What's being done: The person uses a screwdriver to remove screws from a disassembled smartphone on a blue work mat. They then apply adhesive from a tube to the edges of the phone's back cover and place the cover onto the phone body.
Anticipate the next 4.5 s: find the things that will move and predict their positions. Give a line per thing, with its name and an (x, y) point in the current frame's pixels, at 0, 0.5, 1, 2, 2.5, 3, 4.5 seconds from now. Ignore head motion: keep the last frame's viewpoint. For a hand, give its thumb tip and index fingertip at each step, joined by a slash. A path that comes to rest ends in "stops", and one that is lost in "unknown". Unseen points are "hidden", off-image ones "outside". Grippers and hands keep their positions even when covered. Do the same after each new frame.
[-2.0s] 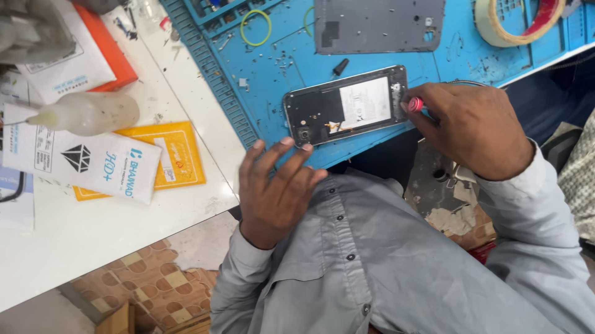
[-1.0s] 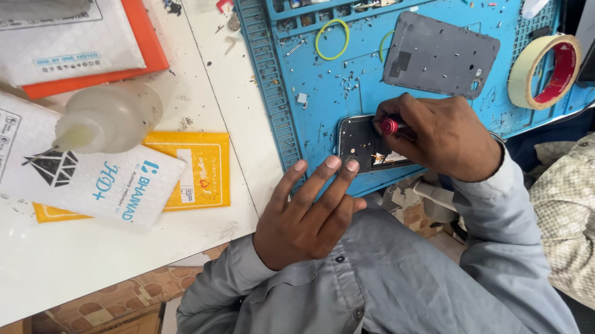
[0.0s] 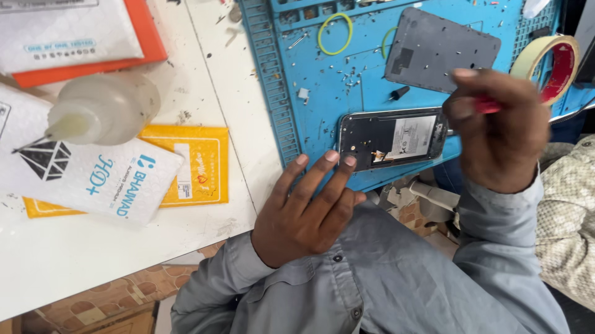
silver screwdriver with red cap: (476, 106) (429, 99) (431, 130) (441, 118) (423, 151) (423, 154) (399, 128)
left hand: (363, 201)/(344, 190) (354, 193)/(335, 188) (354, 193)/(334, 187) (307, 156)/(303, 134) (346, 168)/(345, 150) (342, 167)/(344, 151) (334, 164)/(346, 148)
right hand: (453, 97)/(457, 71) (396, 100)/(433, 78) (404, 133)/(456, 107) (412, 119)/(476, 101) (393, 153)/(463, 128) (394, 157)/(454, 132) (391, 125)/(417, 107)

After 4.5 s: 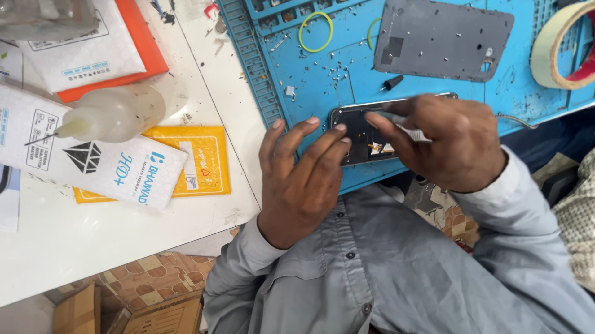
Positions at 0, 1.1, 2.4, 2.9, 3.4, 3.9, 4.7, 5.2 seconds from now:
silver screwdriver with red cap: (395, 119) (395, 100) (520, 68) (527, 73) (554, 80) (530, 90) (385, 125) (505, 105)
left hand: (334, 158)/(343, 141) (345, 152)/(357, 130) (364, 156)/(347, 109) (340, 142)/(320, 109) (274, 139)/(269, 122) (281, 157)/(286, 139) (311, 161)/(311, 140) (282, 171)/(292, 148)
right hand: (390, 116)/(407, 96) (382, 115)/(416, 85) (497, 70)/(580, 49) (518, 72)/(544, 59) (535, 71)/outside (483, 87)/(565, 68) (359, 128)/(400, 101) (469, 107)/(567, 80)

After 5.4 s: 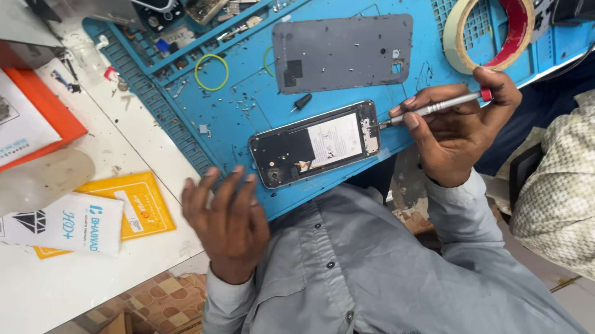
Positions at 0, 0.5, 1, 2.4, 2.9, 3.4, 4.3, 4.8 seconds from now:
silver screwdriver with red cap: (434, 109) (426, 115) (424, 115) (421, 126) (418, 156) (401, 130) (406, 115) (395, 136)
left hand: (246, 196)/(251, 176) (339, 178)/(347, 148) (347, 172)/(354, 142) (329, 179)/(334, 155) (238, 196)/(242, 181) (226, 190)/(229, 178) (236, 186)/(236, 172) (236, 187)/(236, 171)
right hand: (411, 111)/(478, 77) (399, 121)/(460, 82) (398, 120)/(459, 81) (395, 130)/(455, 101) (385, 154)/(402, 147) (387, 134)/(418, 115) (384, 115)/(420, 100) (375, 143)/(407, 127)

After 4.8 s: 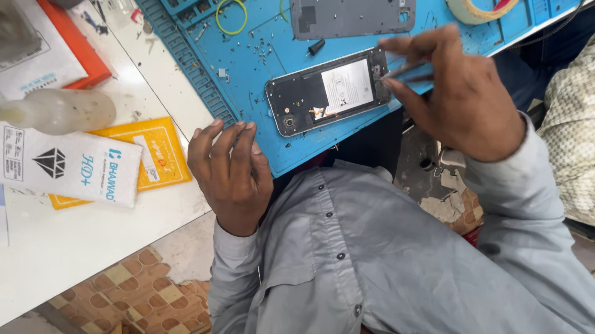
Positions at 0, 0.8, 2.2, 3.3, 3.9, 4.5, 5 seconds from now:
silver screwdriver with red cap: (407, 71) (406, 71) (426, 5) (441, 62) (439, 66) stops
left hand: (249, 145)/(250, 126) (249, 141)/(247, 124) (243, 151)/(245, 137) (239, 152)/(239, 140) (337, 153)/(343, 123) (374, 126)/(377, 92) (314, 149)/(314, 130)
right hand: (387, 83)/(419, 56) (388, 89)/(414, 51) (403, 15)/outside (417, 65)/(470, 25) (416, 68)/(470, 30) (415, 67)/(473, 28) (417, 73)/(470, 39)

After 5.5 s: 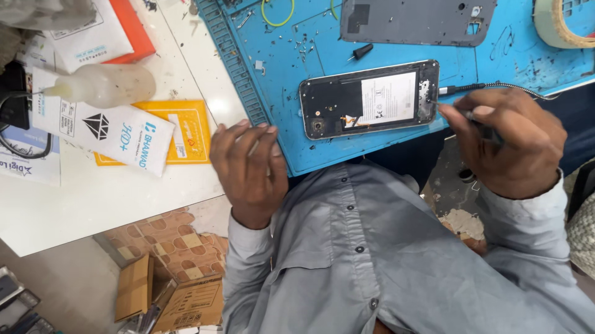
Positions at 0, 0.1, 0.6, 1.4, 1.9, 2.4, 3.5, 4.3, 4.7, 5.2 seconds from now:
silver screwdriver with red cap: (479, 121) (458, 106) (475, 98) (482, 89) (477, 93) (487, 90) (399, 29) (416, 40) (385, 61) (383, 58)
left hand: (272, 145)/(272, 131) (277, 146)/(281, 130) (333, 150)/(328, 121) (342, 142)/(337, 117) (319, 140)/(317, 118) (313, 150)/(313, 131) (312, 187)/(303, 170) (318, 195)/(307, 180) (320, 193)/(309, 180) (322, 192)/(312, 179)
right hand: (445, 112)/(488, 108) (439, 116)/(486, 105) (436, 108)/(491, 77) (464, 81)/(521, 71) (458, 84)/(504, 72) (462, 92)/(513, 55) (390, 43)/outside (406, 53)/outside (377, 78)/(399, 44) (379, 73)/(411, 46)

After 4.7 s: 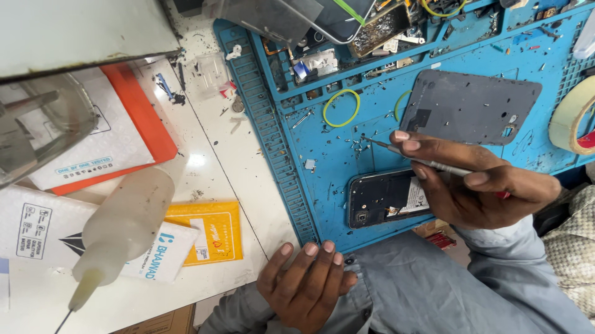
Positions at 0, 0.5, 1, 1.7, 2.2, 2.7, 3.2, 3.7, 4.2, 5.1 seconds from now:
silver screwdriver with red cap: (442, 167) (442, 165) (440, 158) (469, 186) (444, 198) (442, 197) (415, 240) (409, 226) (445, 229) (439, 195)
left hand: (353, 273)/(338, 256) (357, 273)/(342, 256) (355, 277)/(346, 258) (354, 262)/(336, 243) (337, 233)/(321, 222) (341, 234)/(326, 222) (356, 228)/(358, 214) (352, 231)/(349, 218) (349, 229)/(346, 214) (349, 215)/(361, 206)
right hand: (424, 173)/(469, 164) (430, 173)/(484, 173) (425, 158)/(479, 163) (461, 181)/(523, 175) (431, 194)/(472, 186) (427, 192)/(474, 185) (389, 238)/(419, 246) (392, 223)/(426, 220) (429, 218)/(476, 230) (427, 189)/(464, 183)

